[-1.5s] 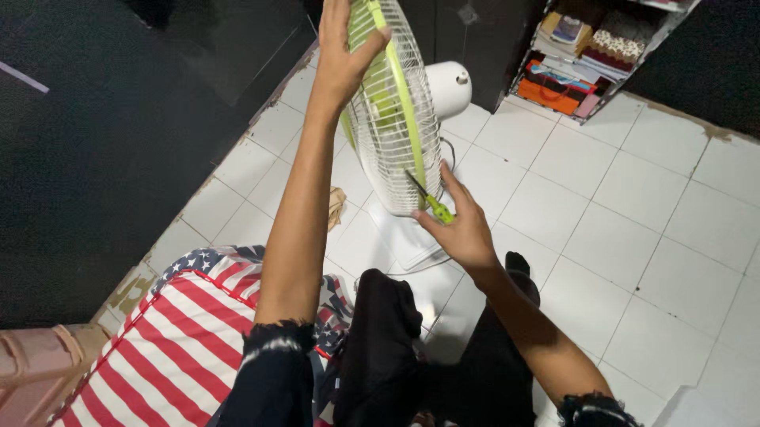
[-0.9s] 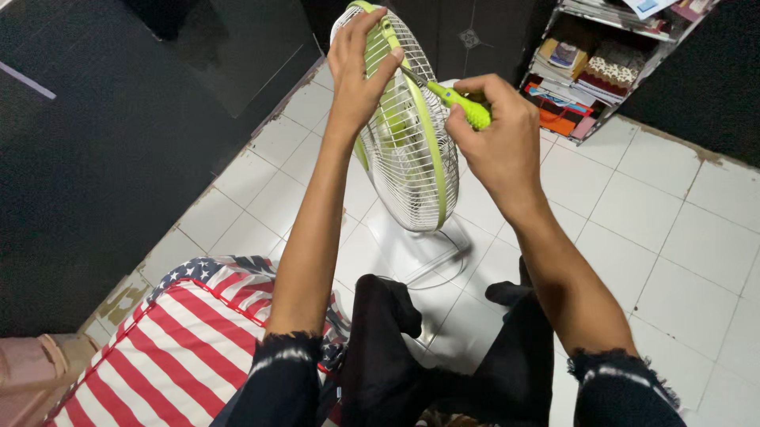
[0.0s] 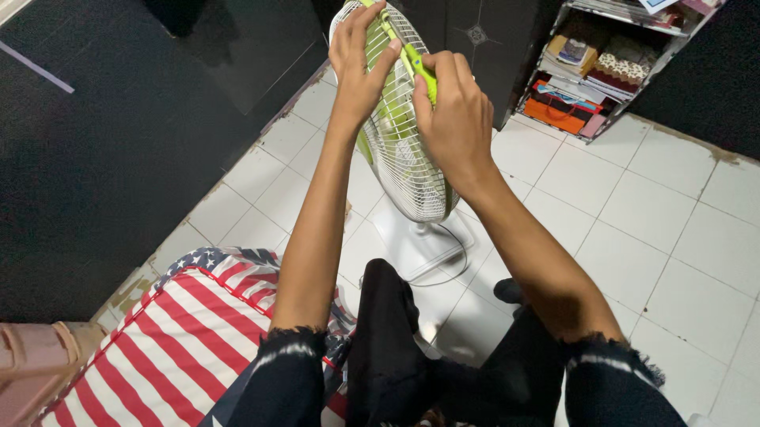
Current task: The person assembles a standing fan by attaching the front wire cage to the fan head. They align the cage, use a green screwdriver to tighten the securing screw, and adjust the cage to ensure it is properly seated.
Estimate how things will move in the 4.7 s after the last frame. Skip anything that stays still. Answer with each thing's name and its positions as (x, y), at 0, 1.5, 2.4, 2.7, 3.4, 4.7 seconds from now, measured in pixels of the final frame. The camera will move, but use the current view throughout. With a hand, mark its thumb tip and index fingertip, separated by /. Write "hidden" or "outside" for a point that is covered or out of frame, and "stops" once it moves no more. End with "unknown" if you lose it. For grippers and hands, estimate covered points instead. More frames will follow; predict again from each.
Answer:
white and green standing fan: (401, 142) (408, 133) stops
green screwdriver: (417, 65) (419, 43) (419, 51) (417, 42) stops
right hand: (420, 77)/(427, 64) (425, 64)/(442, 63) (415, 66)/(448, 46) (425, 66)/(444, 56) (425, 66)/(444, 62) (420, 63)/(441, 51)

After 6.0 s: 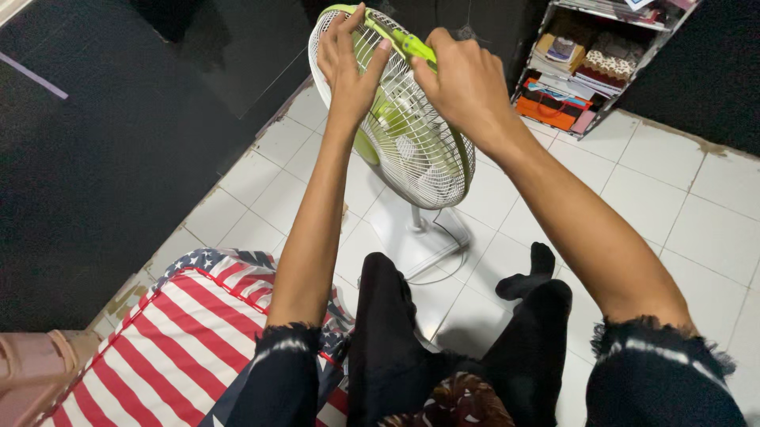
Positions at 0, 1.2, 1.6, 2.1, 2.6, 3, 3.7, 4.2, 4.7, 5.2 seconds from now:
right hand: (418, 58)/(435, 55) (418, 61)/(437, 49) (409, 55)/(430, 51) (405, 51)/(413, 62) (406, 65)/(423, 57) (405, 65)/(432, 38) (411, 60)/(431, 58) (416, 52)/(422, 58) (413, 52)/(429, 56) (417, 68)/(435, 53)

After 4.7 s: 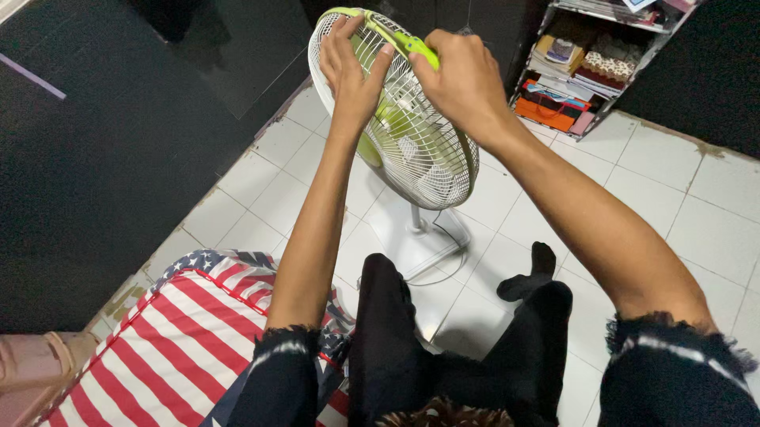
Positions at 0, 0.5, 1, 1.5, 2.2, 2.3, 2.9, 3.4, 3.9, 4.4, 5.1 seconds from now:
white and green standing fan: (403, 132) (404, 134) (405, 134) (406, 134) (405, 134) (405, 134) (406, 132) (407, 130) (408, 115) (403, 138) (398, 150)
green screwdriver: (408, 44) (410, 46) (415, 49) (411, 48) (409, 42) (409, 41) (420, 43) (421, 43) outside (483, 84) (420, 58)
left hand: (391, 54)/(360, 20) (393, 56)/(365, 18) (392, 56)/(363, 19) (393, 57)/(363, 21) (394, 54)/(362, 20) (394, 55)/(362, 20) (394, 55)/(364, 23) (399, 49)/(366, 20) (389, 29)/outside (310, 41)/(304, 47) (323, 91)/(307, 110)
right hand: (417, 53)/(433, 57) (420, 69)/(439, 54) (421, 57)/(424, 70) (416, 63)/(435, 57) (421, 57)/(437, 50) (416, 55)/(432, 51) (428, 34)/(432, 49) (434, 34)/(434, 53) (472, 15)/(478, 14) (471, 77)/(470, 83) (408, 61)/(397, 64)

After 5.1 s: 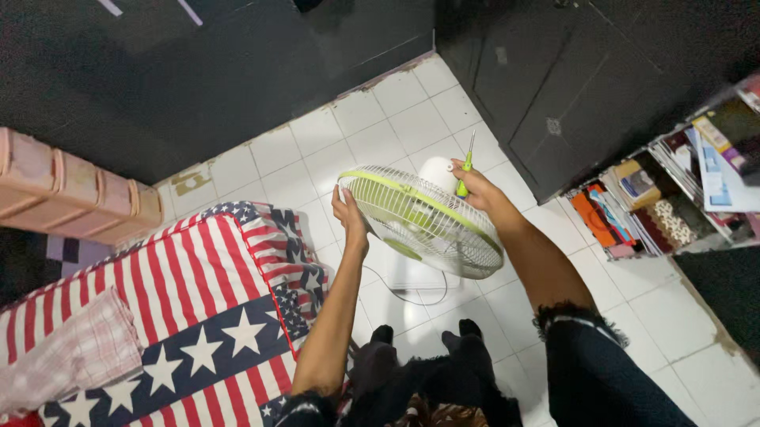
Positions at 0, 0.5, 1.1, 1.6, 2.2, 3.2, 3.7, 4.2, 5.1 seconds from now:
white and green standing fan: (418, 223) (413, 235) (419, 239) (419, 239) (419, 239) (418, 223) (421, 224) (413, 213) (408, 228)
green screwdriver: (467, 167) (494, 173) (518, 337) (483, 377) (483, 288) (442, 279) (427, 269) (423, 252) (456, 306)
left hand: (345, 189)/(337, 184) (341, 213)/(330, 210) (367, 344)/(387, 328) (377, 386)/(380, 378) (397, 296)/(379, 284) (433, 252)/(432, 235) (438, 242)/(435, 237) (425, 220)/(417, 210) (420, 296)/(417, 294)
right hand: (452, 167)/(447, 160) (480, 185)/(475, 175) (510, 326)/(501, 320) (479, 390)/(480, 365) (472, 283)/(476, 286) (431, 279)/(449, 272) (418, 268)/(434, 253) (419, 258)/(421, 246) (450, 312)/(456, 300)

